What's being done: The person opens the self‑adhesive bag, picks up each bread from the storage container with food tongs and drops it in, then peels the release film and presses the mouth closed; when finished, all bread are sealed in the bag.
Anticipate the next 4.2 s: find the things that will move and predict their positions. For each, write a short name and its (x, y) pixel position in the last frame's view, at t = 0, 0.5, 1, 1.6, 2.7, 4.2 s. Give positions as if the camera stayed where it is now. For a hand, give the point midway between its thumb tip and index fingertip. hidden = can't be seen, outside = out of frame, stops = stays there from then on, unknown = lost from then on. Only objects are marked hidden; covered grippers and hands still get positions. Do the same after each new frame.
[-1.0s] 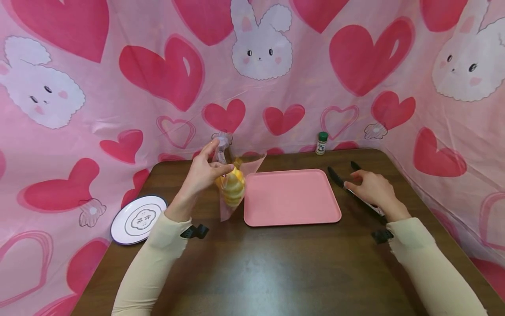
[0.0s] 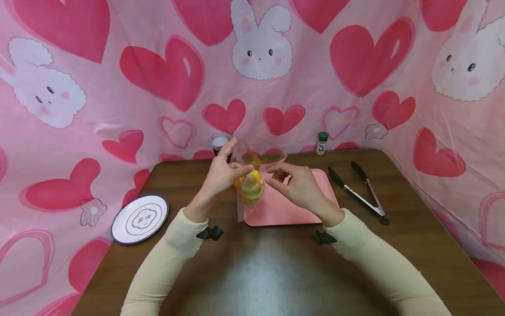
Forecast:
clear plastic bag with bread: (252, 183) (253, 184) (261, 180) (286, 188) (293, 185) (279, 178)
left hand: (244, 152) (248, 151) (243, 146) (244, 157) (254, 155) (250, 144)
right hand: (266, 178) (260, 179) (275, 165) (291, 154) (309, 150) (319, 150)

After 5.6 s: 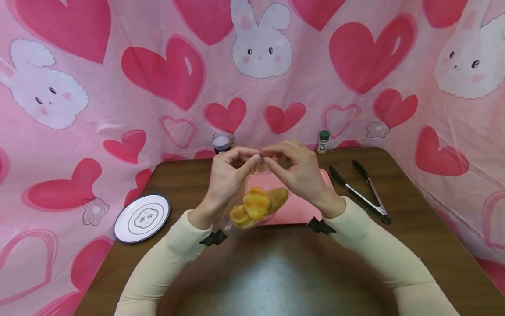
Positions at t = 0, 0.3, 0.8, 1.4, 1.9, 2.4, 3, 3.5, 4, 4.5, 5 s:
clear plastic bag with bread: (258, 198) (260, 200) (259, 199) (259, 200) (260, 200) (259, 202) (255, 195) (238, 191) (238, 191) (240, 194) (244, 192)
thin clear release film strip: hidden hidden hidden hidden hidden hidden (277, 148) hidden hidden hidden (267, 160)
left hand: (260, 156) (261, 160) (263, 159) (265, 163) (265, 163) (264, 164) (250, 158) (231, 150) (227, 150) (235, 153) (234, 152)
right hand: (264, 158) (262, 159) (264, 160) (266, 164) (268, 160) (270, 159) (290, 141) (309, 135) (283, 152) (258, 156) (274, 146)

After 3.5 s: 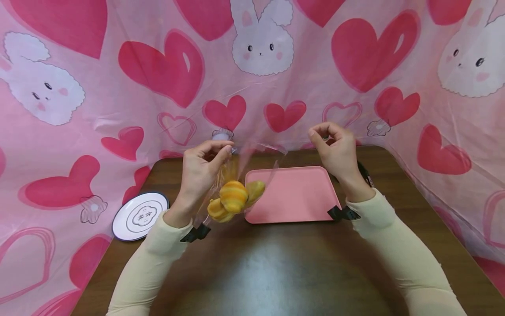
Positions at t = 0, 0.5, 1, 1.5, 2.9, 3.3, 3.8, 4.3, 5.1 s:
clear plastic bag with bread: (238, 188) (238, 188) (240, 191) (245, 189) (245, 183) (239, 185) (230, 187) stops
thin clear release film strip: hidden hidden hidden (268, 156) (324, 136) (341, 141) (353, 152) (365, 179) (365, 208)
left hand: (231, 147) (228, 146) (236, 149) (235, 148) (220, 145) (220, 145) (214, 146) (215, 146) (218, 148)
right hand: (311, 132) (285, 149) (259, 152) (275, 143) (356, 117) (370, 119) (373, 131) (365, 161) (361, 185)

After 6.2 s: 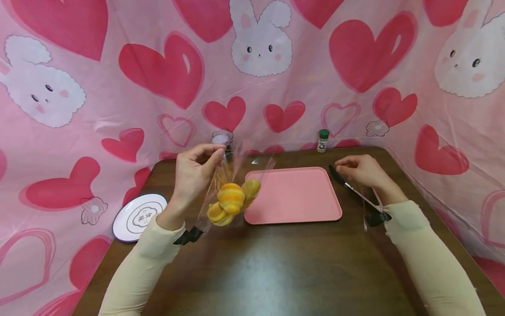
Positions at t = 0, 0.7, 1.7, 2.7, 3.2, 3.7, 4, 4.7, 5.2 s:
clear plastic bag with bread: (234, 190) (242, 194) (278, 182) (271, 179) (268, 183) (266, 185) (267, 187) (267, 186) (280, 181)
left hand: (223, 150) (232, 153) (233, 162) (228, 157) (226, 154) (221, 158) (220, 161) (223, 163) (233, 164)
right hand: (338, 168) (284, 173) (295, 146) (306, 141) (306, 145) (309, 149) (312, 154) (305, 155) (302, 146)

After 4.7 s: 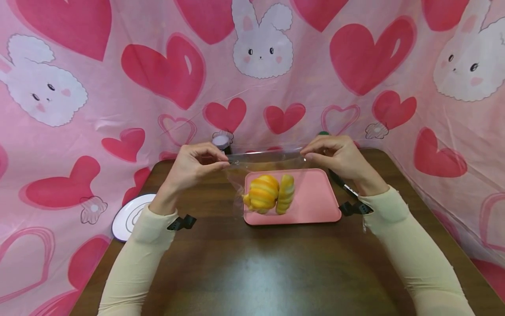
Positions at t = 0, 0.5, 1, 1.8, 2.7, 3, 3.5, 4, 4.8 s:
clear plastic bag with bread: (267, 186) (280, 181) (290, 190) (286, 190) (274, 179) (251, 181) (228, 195) (214, 206) (210, 208)
left hand: (225, 163) (234, 164) (275, 161) (269, 176) (227, 163) (207, 158) (185, 171) (173, 182) (180, 176)
right hand: (306, 155) (303, 146) (299, 154) (297, 157) (301, 145) (285, 153) (261, 169) (247, 181) (257, 179)

